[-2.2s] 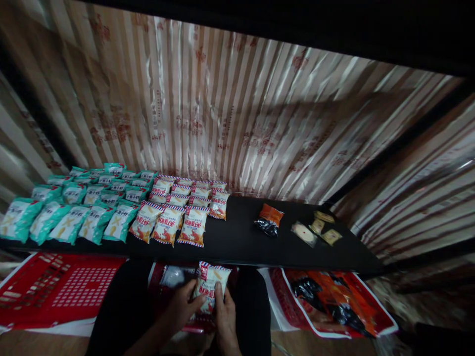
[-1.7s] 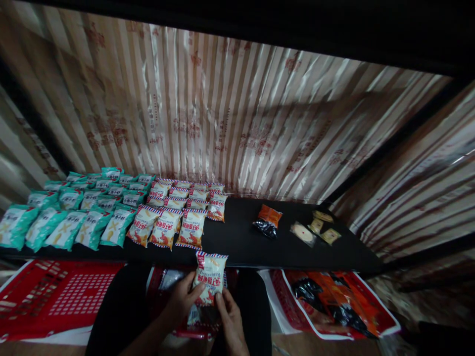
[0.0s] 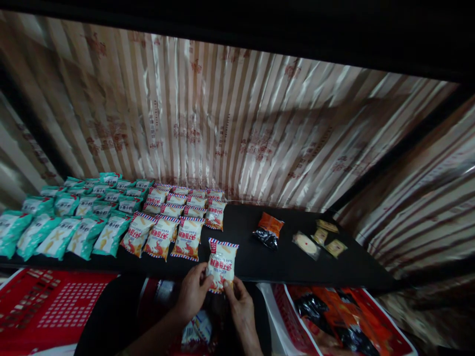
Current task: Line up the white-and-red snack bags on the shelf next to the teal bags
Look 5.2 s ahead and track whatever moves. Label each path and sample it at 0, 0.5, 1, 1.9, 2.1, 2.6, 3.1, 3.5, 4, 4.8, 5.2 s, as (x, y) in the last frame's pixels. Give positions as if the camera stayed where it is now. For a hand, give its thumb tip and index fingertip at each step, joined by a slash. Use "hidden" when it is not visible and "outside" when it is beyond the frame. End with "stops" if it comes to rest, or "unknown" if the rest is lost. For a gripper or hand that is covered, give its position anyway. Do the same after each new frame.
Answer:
white-and-red snack bag: (221, 265) (222, 258) (223, 250) (222, 237) (221, 235) (219, 227) (216, 223) stops
left hand: (210, 276)/(210, 268) (210, 269)/(209, 259) (208, 266)/(211, 256) (210, 265)/(215, 250) (211, 264)/(215, 248) (212, 258)/(216, 243) (212, 258)/(217, 243) (213, 258)/(218, 244) (213, 259)/(218, 243) (213, 275)/(220, 266) (206, 291)/(212, 287)
right hand: (226, 282)/(224, 276) (227, 273)/(226, 270) (227, 262)/(225, 262) (226, 248)/(225, 247) (225, 245)/(224, 245) (222, 237)/(221, 238) (220, 232)/(218, 233) (220, 233)/(225, 227) (220, 233)/(221, 228) (220, 255)/(218, 250) (210, 276)/(203, 269)

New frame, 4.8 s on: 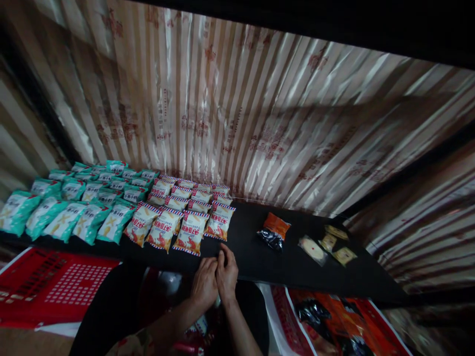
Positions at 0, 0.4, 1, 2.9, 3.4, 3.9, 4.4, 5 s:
white-and-red snack bag: hidden hidden (183, 303) (180, 306) (187, 303) (189, 302) (192, 298) (192, 300)
left hand: (214, 272)/(222, 263) (207, 287)/(212, 284) (176, 323)/(182, 325) unknown
right hand: (222, 253)/(220, 247) (211, 273)/(204, 265) (193, 311)/(191, 305) (186, 312)/(188, 297) unknown

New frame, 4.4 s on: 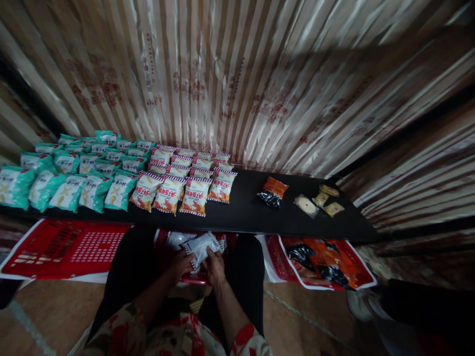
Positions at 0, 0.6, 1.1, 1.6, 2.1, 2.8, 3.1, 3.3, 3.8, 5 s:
left hand: (197, 253)/(196, 251) (197, 256)/(196, 250) (196, 256)/(193, 250) (195, 260)/(201, 248) (198, 271)/(206, 252) (201, 263)/(205, 248) (200, 259)/(203, 248) (199, 258)/(203, 250) (199, 255)/(203, 250) (197, 247)/(200, 237)

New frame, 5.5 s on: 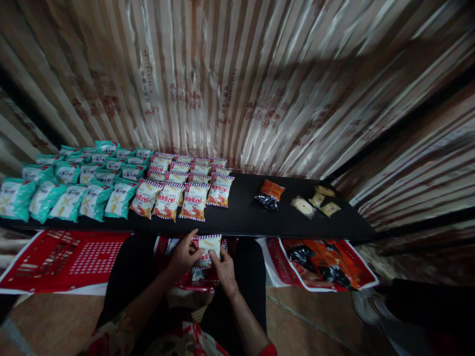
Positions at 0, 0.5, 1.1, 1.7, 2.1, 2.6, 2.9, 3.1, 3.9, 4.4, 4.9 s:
white-and-red snack bag: (209, 250) (214, 249) (219, 245) (221, 239) (219, 233) (223, 227) (226, 221) (228, 215) (221, 198) stops
left hand: (201, 249)/(197, 230) (205, 253)/(202, 236) (209, 260)/(211, 244) (210, 251)/(212, 240) (210, 244)/(210, 234) (211, 238)/(211, 228) (213, 233)/(212, 224) (213, 231)/(213, 220) (206, 229)/(214, 221) (205, 231)/(214, 222) (204, 233)/(214, 224)
right hand: (211, 251)/(210, 245) (218, 250)/(215, 245) (225, 245)/(218, 242) (223, 248)/(219, 242) (226, 245)/(221, 237) (225, 239)/(223, 232) (227, 232)/(226, 228) (229, 226)/(228, 223) (223, 209)/(224, 205) (222, 210)/(227, 200) (222, 207)/(230, 198)

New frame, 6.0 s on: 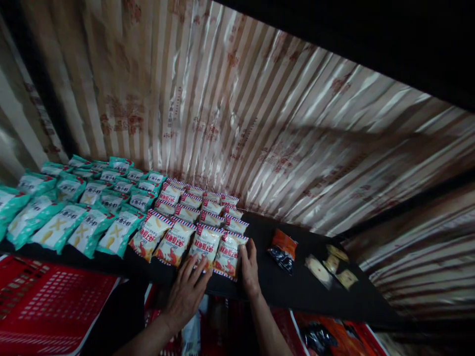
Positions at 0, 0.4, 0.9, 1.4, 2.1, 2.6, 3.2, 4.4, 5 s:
white-and-red snack bag: (229, 253) (229, 252) (226, 252) (225, 252) (224, 232) stops
left hand: (203, 285)/(212, 271) (209, 275)/(214, 260) (204, 272)/(211, 259) (210, 270)/(215, 256) (179, 235)/(189, 227) (153, 199)/(159, 200) (161, 198)/(164, 203) (162, 193)/(164, 196) (157, 242)/(157, 228)
right hand: (244, 246)/(251, 239) (236, 244)/(240, 236) (231, 244)/(238, 236) (243, 239)/(244, 232) (247, 219)/(249, 213) (184, 204)/(180, 202) (169, 202)/(166, 201) (169, 200)/(169, 202) (164, 201)/(162, 203)

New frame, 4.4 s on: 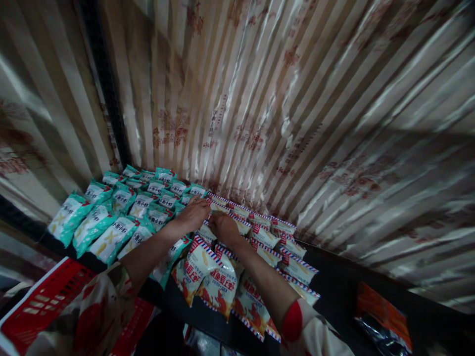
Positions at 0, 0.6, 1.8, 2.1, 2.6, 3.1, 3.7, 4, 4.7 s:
left hand: (206, 215)/(208, 218) (205, 286)/(206, 268) (197, 262)/(192, 245) (197, 263)/(195, 243) (198, 263)/(196, 243) (198, 262)/(195, 242) (204, 272)/(194, 249) (186, 261)/(188, 246) (209, 206)/(216, 204)
right hand: (213, 224)/(212, 226) (208, 225)/(206, 227) (207, 223)/(204, 224) (208, 224)/(203, 225) (207, 224)/(202, 225) (206, 223)/(202, 224) (207, 224)/(203, 223) (211, 222)/(206, 220) (226, 209)/(224, 207)

